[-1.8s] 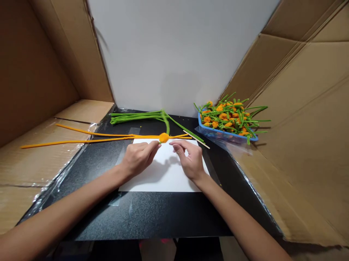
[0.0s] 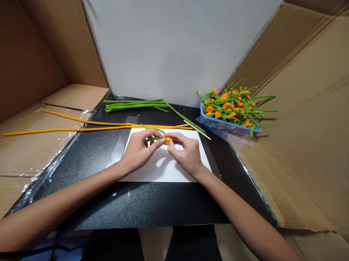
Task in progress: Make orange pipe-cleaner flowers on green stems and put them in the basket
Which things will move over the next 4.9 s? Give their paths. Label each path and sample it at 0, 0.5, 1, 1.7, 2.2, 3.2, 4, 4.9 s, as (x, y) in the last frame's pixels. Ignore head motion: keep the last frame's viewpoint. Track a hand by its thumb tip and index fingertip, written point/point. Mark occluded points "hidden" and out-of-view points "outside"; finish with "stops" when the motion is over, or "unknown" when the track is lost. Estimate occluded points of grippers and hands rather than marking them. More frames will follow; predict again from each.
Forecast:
left hand: (165, 139)/(164, 141) (160, 138)/(161, 141) (162, 138)/(165, 129) (158, 136)/(161, 137) (161, 139)/(162, 139) (161, 137)/(162, 139) (162, 141)/(162, 142) (163, 139)/(163, 144)
right hand: (169, 142)/(163, 137) (167, 144)/(160, 139) (165, 143)/(165, 136) (162, 146)/(165, 139) (161, 147)/(167, 143) (164, 144)/(167, 141) (166, 138)/(171, 139) (167, 140)/(166, 140)

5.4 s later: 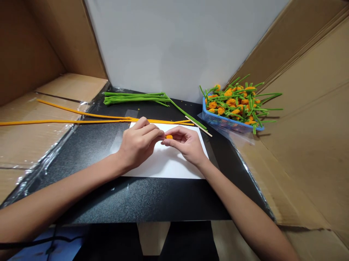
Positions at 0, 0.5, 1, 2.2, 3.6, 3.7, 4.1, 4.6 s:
orange pipe-cleaner flower with green stem: (168, 137) (168, 138) (171, 129) (164, 139) (160, 140) stops
left hand: (162, 133)/(162, 138) (157, 137)/(157, 142) (156, 130)/(156, 131) (162, 130)/(166, 116) (166, 144)/(168, 136) (164, 145)/(165, 142) (161, 136)/(162, 141) (161, 133)/(159, 137)
right hand: (163, 143)/(165, 136) (168, 139)/(163, 138) (178, 131)/(173, 132) (164, 141)/(163, 144) (156, 143)/(159, 147) (157, 143)/(159, 148) (156, 144)/(155, 145) (155, 146)/(155, 146)

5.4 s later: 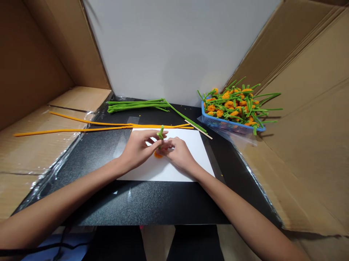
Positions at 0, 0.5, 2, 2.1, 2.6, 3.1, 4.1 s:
orange pipe-cleaner flower with green stem: (160, 145) (157, 149) (160, 140) (161, 142) (165, 140) (165, 139) (164, 142)
left hand: (164, 140)/(168, 138) (164, 133)/(161, 134) (166, 142)/(158, 142) (168, 144)/(160, 143) (169, 142)/(167, 139) (168, 141)/(163, 136) (164, 144)/(160, 139)
right hand: (157, 152)/(158, 151) (156, 154)/(160, 157) (161, 147)/(161, 141) (161, 146)/(162, 145) (164, 139)/(165, 142) (167, 137)/(167, 138) (167, 140)/(162, 136)

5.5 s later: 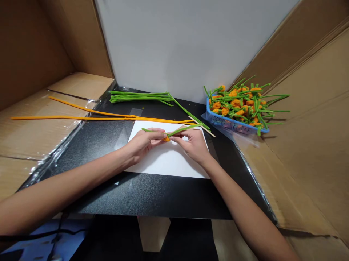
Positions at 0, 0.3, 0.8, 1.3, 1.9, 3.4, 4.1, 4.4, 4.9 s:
left hand: (167, 137)/(165, 131) (167, 133)/(166, 132) (168, 136)/(166, 135) (170, 135)/(165, 134) (172, 143)/(167, 141) (174, 143)/(168, 143) (172, 144)/(171, 134) (169, 135)/(167, 132) (170, 136)/(167, 135)
right hand: (169, 136)/(166, 137) (167, 137)/(168, 139) (168, 139)/(164, 140) (168, 139)/(165, 142) (169, 141)/(171, 144) (170, 128)/(170, 133) (168, 136)/(167, 133) (170, 138)/(167, 136) (170, 131)/(169, 136)

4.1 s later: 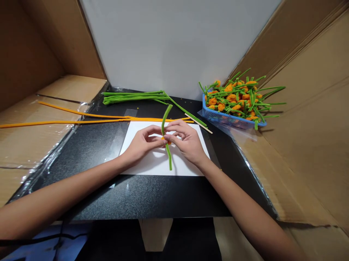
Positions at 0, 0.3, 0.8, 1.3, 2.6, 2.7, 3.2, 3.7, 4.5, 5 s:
left hand: (168, 144)/(166, 133) (165, 134)/(162, 132) (165, 135)/(163, 134) (166, 139)/(159, 122) (162, 133)/(158, 130) (161, 133)/(158, 128) (165, 135)/(162, 131) (163, 134)/(160, 130) (164, 136)/(156, 130) (162, 134)/(159, 123)

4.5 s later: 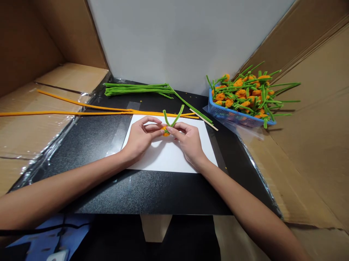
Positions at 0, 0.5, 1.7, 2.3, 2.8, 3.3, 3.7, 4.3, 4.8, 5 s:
left hand: (169, 131)/(161, 124) (166, 129)/(164, 117) (169, 129)/(167, 130) (168, 131)/(166, 136) (167, 133)/(168, 132) (166, 129)/(166, 129) (166, 129)/(163, 115) (164, 133)/(158, 115) (168, 132)/(160, 117) (168, 135)/(163, 118)
right hand: (167, 126)/(168, 131) (169, 130)/(166, 131) (174, 126)/(173, 132) (169, 135)/(169, 136) (168, 134)/(172, 138) (166, 130)/(168, 135) (167, 129)/(169, 124) (168, 133)/(162, 132) (171, 136)/(168, 130) (172, 137)/(166, 130)

